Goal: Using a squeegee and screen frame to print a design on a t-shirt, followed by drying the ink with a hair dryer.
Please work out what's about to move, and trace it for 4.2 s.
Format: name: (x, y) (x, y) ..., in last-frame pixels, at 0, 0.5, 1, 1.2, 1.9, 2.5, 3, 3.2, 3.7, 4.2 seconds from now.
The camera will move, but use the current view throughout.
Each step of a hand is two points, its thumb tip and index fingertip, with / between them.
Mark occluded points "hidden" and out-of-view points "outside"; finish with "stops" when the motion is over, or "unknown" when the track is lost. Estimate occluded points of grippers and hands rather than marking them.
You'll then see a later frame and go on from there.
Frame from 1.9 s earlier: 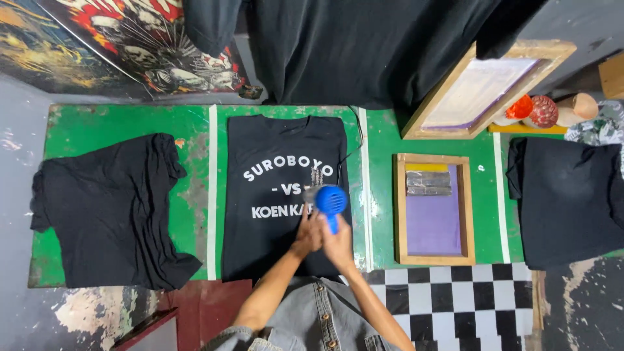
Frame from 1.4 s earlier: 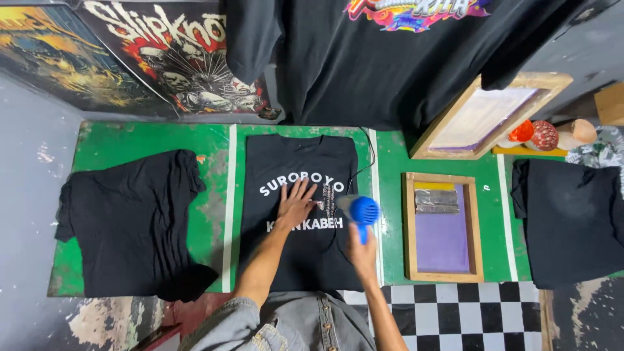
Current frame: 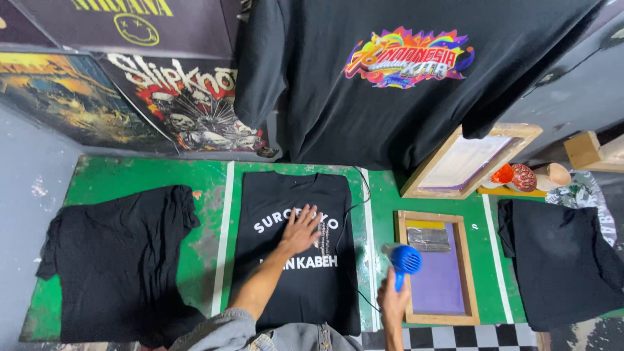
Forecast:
blue hair dryer: (404, 261) (307, 254) (365, 250) (398, 258) (291, 260) (405, 255) (291, 254) (303, 250) (375, 249) (266, 277)
left hand: (321, 232)/(320, 213) (348, 285)/(351, 259) (323, 237)/(324, 218) (319, 238)/(319, 217) (326, 273)/(329, 248) (302, 241)/(299, 221) (300, 267)/(312, 255) (298, 255)/(302, 234) (297, 246)/(297, 227) (307, 286)/(311, 266)
right hand: (390, 270)/(389, 272) (310, 269)/(310, 263) (355, 263)/(352, 263) (386, 265)/(381, 274) (292, 278)/(291, 273) (390, 260)/(385, 265) (291, 274)/(288, 267) (301, 268)/(303, 270) (365, 261)/(363, 271) (272, 294)/(270, 286)

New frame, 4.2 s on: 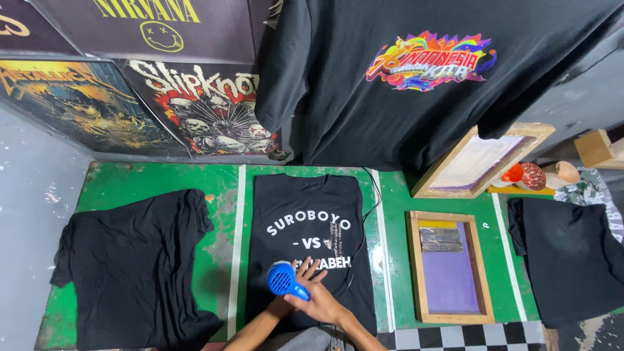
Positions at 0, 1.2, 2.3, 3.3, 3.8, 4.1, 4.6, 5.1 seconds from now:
blue hair dryer: (283, 281) (284, 278) (301, 268) (352, 244) (336, 249) (389, 239) (338, 249) (345, 251)
left hand: (321, 288)/(325, 267) (316, 272)/(316, 251) (327, 278)/(333, 259) (332, 275)/(331, 257) (315, 250)/(321, 232) (301, 237)/(302, 219) (335, 283)/(329, 273) (325, 248)/(331, 232)
right hand: (290, 298)/(287, 289) (292, 297)/(291, 289) (306, 286)/(302, 282) (345, 259)/(347, 266) (330, 266)/(335, 272) (379, 249)/(378, 262) (327, 263)/(332, 268) (335, 267)/(340, 273)

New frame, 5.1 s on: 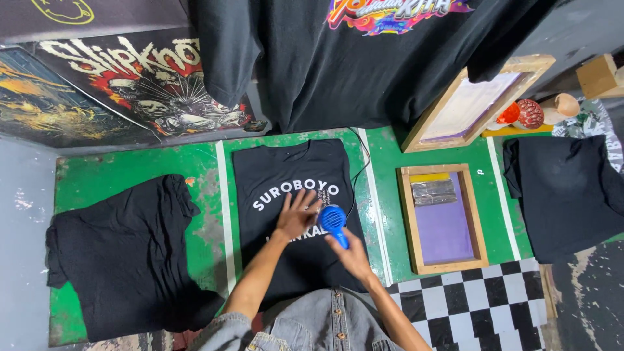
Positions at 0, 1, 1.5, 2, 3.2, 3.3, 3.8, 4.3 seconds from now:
blue hair dryer: (332, 220) (320, 235) (382, 215) (306, 247) (311, 238) (325, 229) (386, 205) (309, 230)
left hand: (316, 217)/(321, 201) (332, 232)/(338, 214) (307, 201)/(305, 183) (345, 249)/(350, 230) (341, 237)/(347, 220) (328, 216)/(334, 201) (321, 205)/(321, 188) (343, 225)/(350, 207)
right hand: (323, 238)/(329, 243) (315, 253)/(324, 252) (373, 224)/(375, 234) (309, 260)/(320, 258) (311, 255)/(319, 255) (321, 243)/(330, 249) (379, 215)/(376, 229) (304, 247)/(312, 254)

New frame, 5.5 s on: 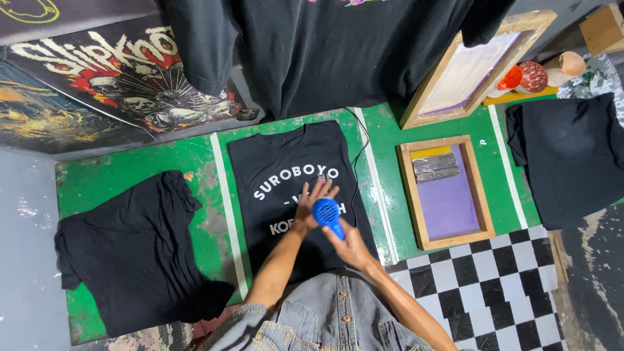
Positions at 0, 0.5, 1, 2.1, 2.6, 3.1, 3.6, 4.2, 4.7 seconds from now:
blue hair dryer: (327, 214) (380, 194) (285, 241) (297, 234) (370, 191) (319, 208) (316, 211) (335, 194) (287, 227)
left hand: (329, 203)/(335, 184) (325, 195)/(320, 176) (349, 234)/(355, 215) (347, 231)/(350, 213) (294, 192)/(292, 174) (319, 223)/(317, 206) (310, 212)/(308, 188) (311, 215)/(306, 198) (317, 217)/(317, 200)
right hand: (322, 229)/(329, 237) (369, 206)/(371, 216) (291, 257)/(297, 253) (303, 250)/(308, 246) (359, 205)/(365, 215) (318, 224)/(325, 225) (315, 229)/(323, 230) (328, 209)/(334, 217) (290, 246)/(298, 243)

